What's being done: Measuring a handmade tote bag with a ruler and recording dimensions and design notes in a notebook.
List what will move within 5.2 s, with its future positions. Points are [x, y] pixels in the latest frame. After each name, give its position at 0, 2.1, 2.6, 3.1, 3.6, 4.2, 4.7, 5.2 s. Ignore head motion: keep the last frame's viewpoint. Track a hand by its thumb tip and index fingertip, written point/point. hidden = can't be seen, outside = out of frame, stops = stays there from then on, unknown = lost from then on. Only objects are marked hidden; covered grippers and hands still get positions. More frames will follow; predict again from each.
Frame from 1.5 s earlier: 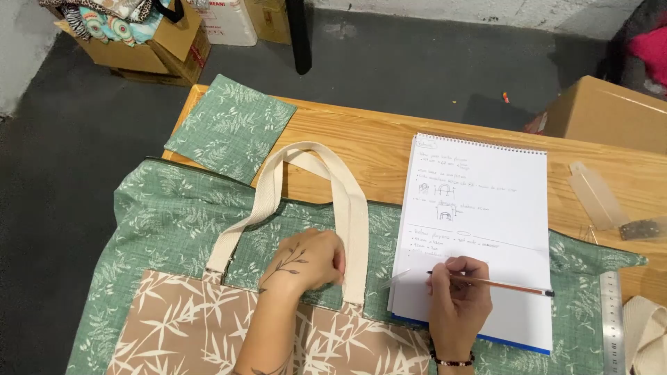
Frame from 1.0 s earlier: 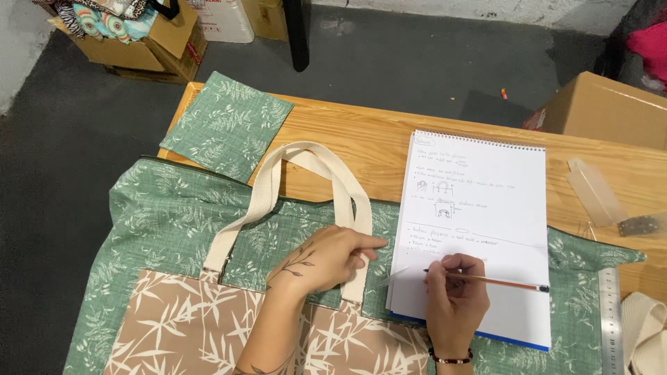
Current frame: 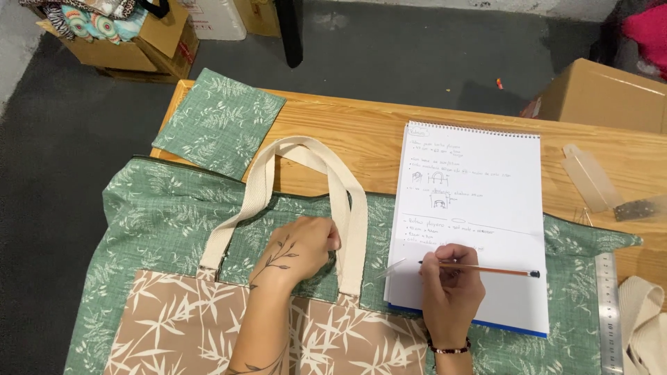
orange ballpoint pen: [479, 268] hidden hidden [526, 273] stops
silver scissors: hidden outside outside outside outside [421, 350] [441, 365] outside
right hand: [433, 256]/[438, 258] outside outside outside outside outside outside outside

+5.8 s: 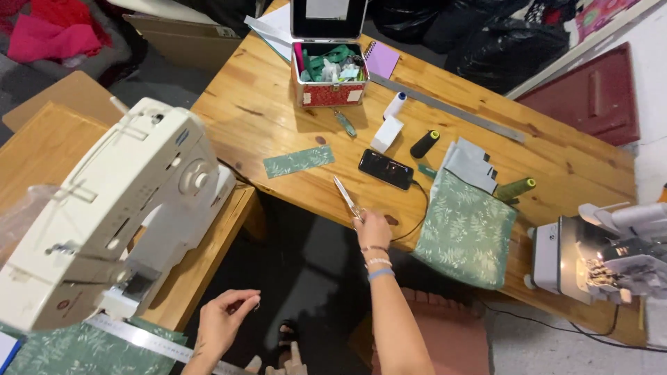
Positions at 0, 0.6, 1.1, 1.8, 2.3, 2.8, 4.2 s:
silver scissors: [349, 201] [342, 186] [342, 186] hidden hidden hidden hidden
left hand: [257, 300]/[259, 296] [224, 288]/[224, 288] outside outside outside outside outside
right hand: [355, 220]/[360, 226] [316, 242]/[317, 239] [182, 336]/[182, 335] outside outside outside outside

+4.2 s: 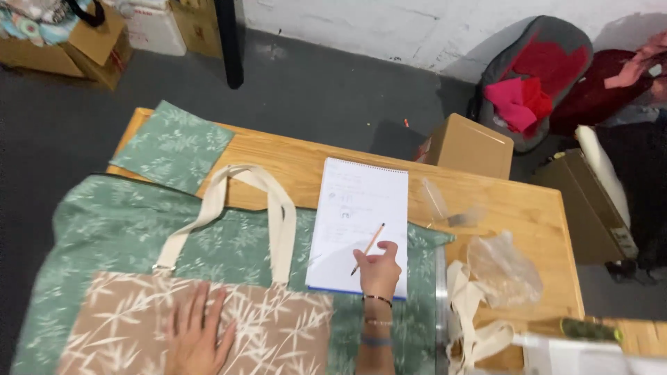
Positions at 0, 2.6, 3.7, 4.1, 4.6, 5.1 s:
orange ballpoint pen: [368, 249] [377, 257] stops
right hand: [358, 251]/[378, 248] [354, 240]/[357, 237] stops

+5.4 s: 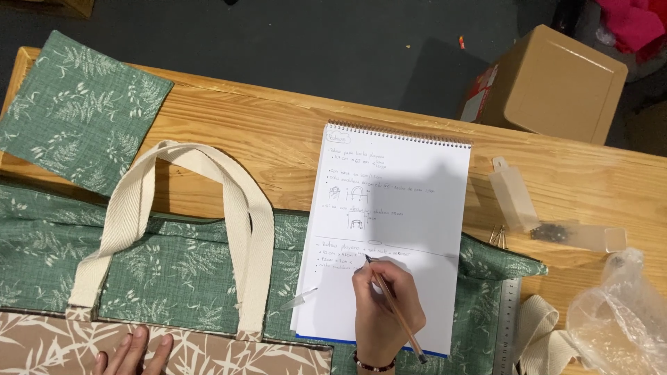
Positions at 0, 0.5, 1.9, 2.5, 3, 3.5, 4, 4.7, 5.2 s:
orange ballpoint pen: [395, 308] [399, 309] [397, 310] [400, 309] [400, 309] [405, 311] [409, 315] [391, 308] [398, 309]
left hand: [180, 368]/[168, 336] [181, 367]/[168, 335] [182, 370]/[166, 336] [161, 361]/[165, 336] [159, 359]/[165, 336] [166, 365]/[164, 337] [161, 360]/[165, 337] [157, 356]/[166, 337] outside/[167, 338]
right hand: [368, 267]/[370, 267] [370, 269]/[374, 268] [371, 269]/[373, 269] [372, 268]/[375, 268] [375, 270]/[376, 268] [376, 270]/[378, 271] [378, 270]/[388, 270] [362, 270]/[363, 270] [363, 272]/[367, 271]

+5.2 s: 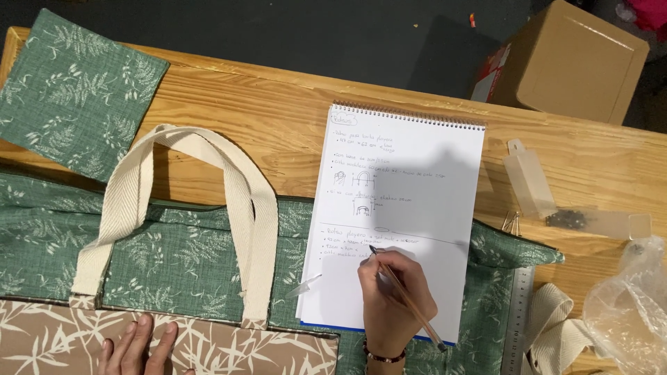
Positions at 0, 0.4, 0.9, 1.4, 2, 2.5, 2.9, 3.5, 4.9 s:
orange ballpoint pen: [407, 298] [406, 299] [410, 299] [412, 300] [412, 299] [414, 301] [412, 302] [415, 302] [421, 301]
right hand: [371, 259]/[375, 259] [373, 258]/[375, 260] [375, 258]/[379, 258] [378, 260]/[381, 260] [378, 261]/[382, 260] [380, 260]/[383, 260] [383, 260]/[385, 260] [384, 261]/[387, 259] [389, 261]/[392, 259]

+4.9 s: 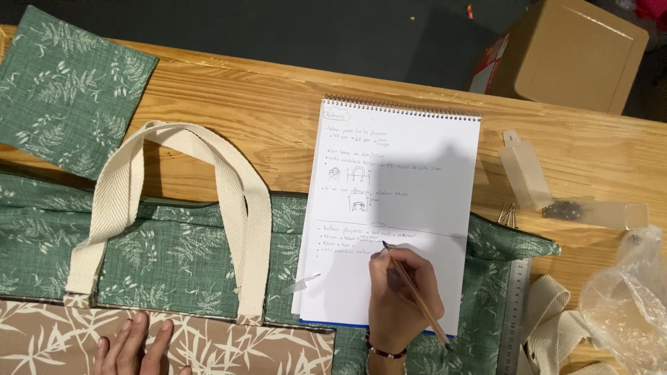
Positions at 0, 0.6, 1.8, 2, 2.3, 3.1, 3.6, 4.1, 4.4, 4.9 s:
orange ballpoint pen: [417, 295] [415, 297] [400, 287] [402, 289] [402, 290] [408, 292] stops
left hand: [190, 360]/[168, 322] [189, 363]/[169, 321] [363, 220]/[365, 174] stops
right hand: [384, 255]/[387, 254] [384, 257]/[388, 256] [365, 258]/[366, 253] [368, 261]/[366, 256] [369, 258]/[368, 255] [371, 256]/[373, 254] [369, 255]/[371, 252] [370, 257]/[370, 255] [371, 256]/[374, 256] [374, 255]/[376, 255]

